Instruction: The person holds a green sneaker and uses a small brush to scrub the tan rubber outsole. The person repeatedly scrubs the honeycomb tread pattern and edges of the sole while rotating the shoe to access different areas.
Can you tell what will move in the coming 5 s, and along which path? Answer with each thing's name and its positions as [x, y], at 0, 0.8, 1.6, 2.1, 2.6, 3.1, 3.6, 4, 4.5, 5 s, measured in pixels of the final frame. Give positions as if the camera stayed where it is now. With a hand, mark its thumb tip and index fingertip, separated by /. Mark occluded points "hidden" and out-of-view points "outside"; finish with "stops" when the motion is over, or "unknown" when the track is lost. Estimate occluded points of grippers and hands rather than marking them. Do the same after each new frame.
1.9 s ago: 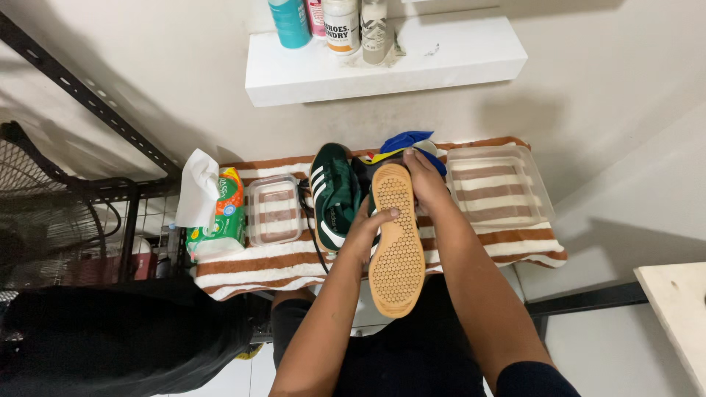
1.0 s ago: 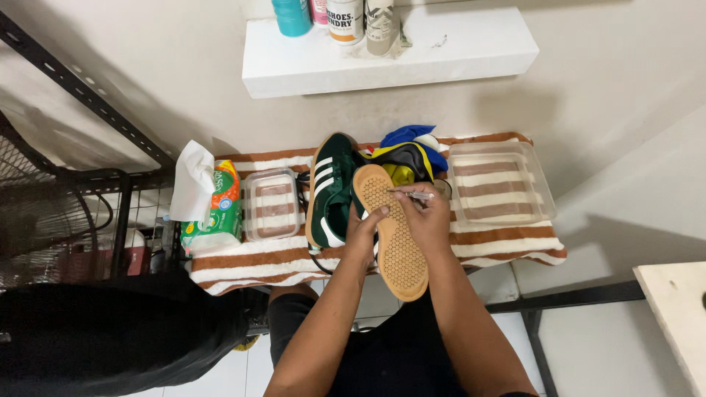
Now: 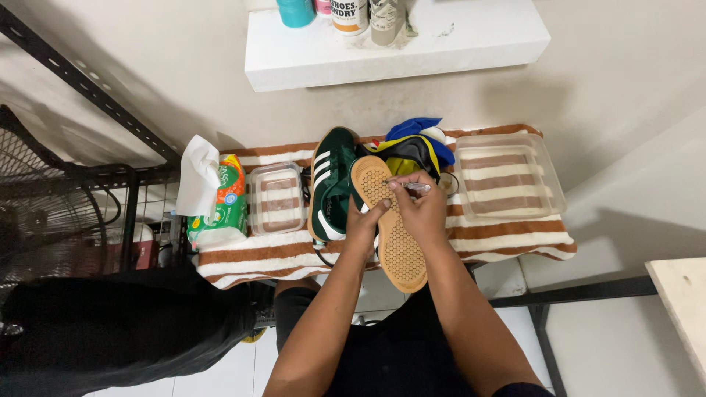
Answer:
small pen-like brush: [410, 185] [412, 187] [407, 191] [409, 196] [409, 199] [405, 204] [420, 200] [412, 197] [415, 196] [416, 192]
right hand: [392, 182]/[396, 182] [394, 183]/[401, 184] [388, 184]/[396, 186] [394, 185]/[400, 189] [394, 192]/[401, 195] [396, 196]/[397, 196] [400, 190]/[407, 193] [394, 189]/[400, 191] stops

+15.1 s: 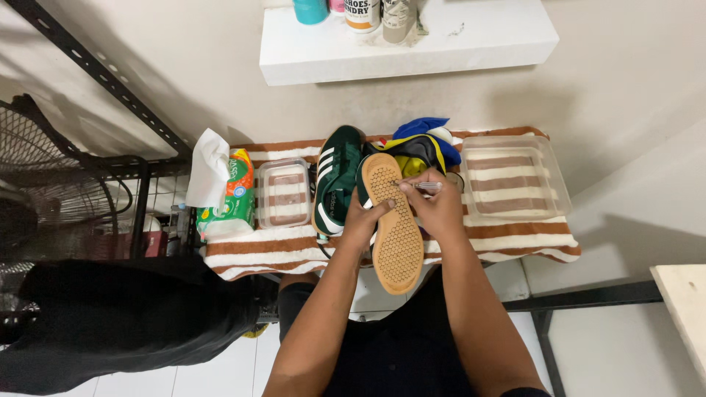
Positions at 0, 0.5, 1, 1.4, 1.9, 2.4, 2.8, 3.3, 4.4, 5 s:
small pen-like brush: [420, 185] [419, 186] [420, 188] [416, 187] [416, 189] [407, 205] [408, 199] [415, 202] [423, 192] [427, 190]
right hand: [401, 184]/[410, 185] [399, 180]/[408, 184] [402, 182]/[409, 186] [399, 181]/[406, 186] [400, 181]/[403, 186] [391, 189]/[398, 194] [392, 187]/[400, 192] [402, 187]/[408, 193] [405, 184]/[412, 186] [406, 184]/[415, 185]

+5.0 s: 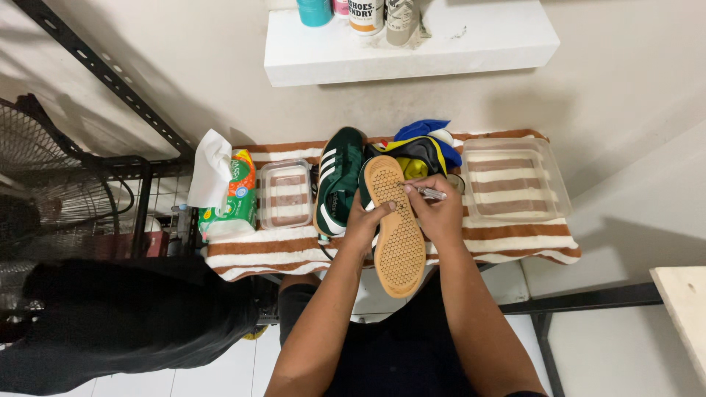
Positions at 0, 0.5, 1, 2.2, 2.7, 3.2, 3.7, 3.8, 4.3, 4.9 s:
small pen-like brush: [427, 192] [421, 190] [423, 184] [418, 200] [410, 202] [422, 200] [421, 198] [421, 197] stops
right hand: [406, 186]/[415, 187] [402, 183]/[409, 186] [410, 183]/[415, 187] [399, 191]/[404, 192] [398, 190]/[400, 194] [405, 188]/[411, 192] [403, 191]/[409, 191] [402, 191]/[408, 192] [404, 191]/[411, 189] [407, 182]/[412, 184]

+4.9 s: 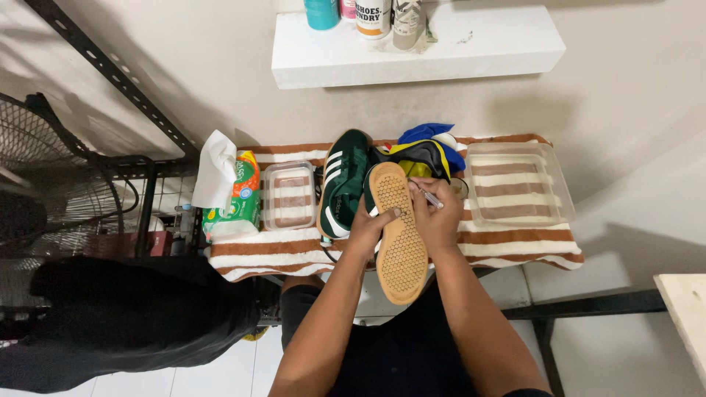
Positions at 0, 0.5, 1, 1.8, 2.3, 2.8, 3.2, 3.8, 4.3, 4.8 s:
small pen-like brush: [428, 196] [426, 203] [426, 201] [408, 192] [412, 187] [405, 192] [406, 190] [408, 188] [402, 193] [402, 193]
right hand: [411, 184]/[416, 187] [405, 193]/[413, 197] [411, 187]/[418, 191] [388, 191]/[392, 189] [393, 188]/[399, 183] [389, 192]/[392, 189] stops

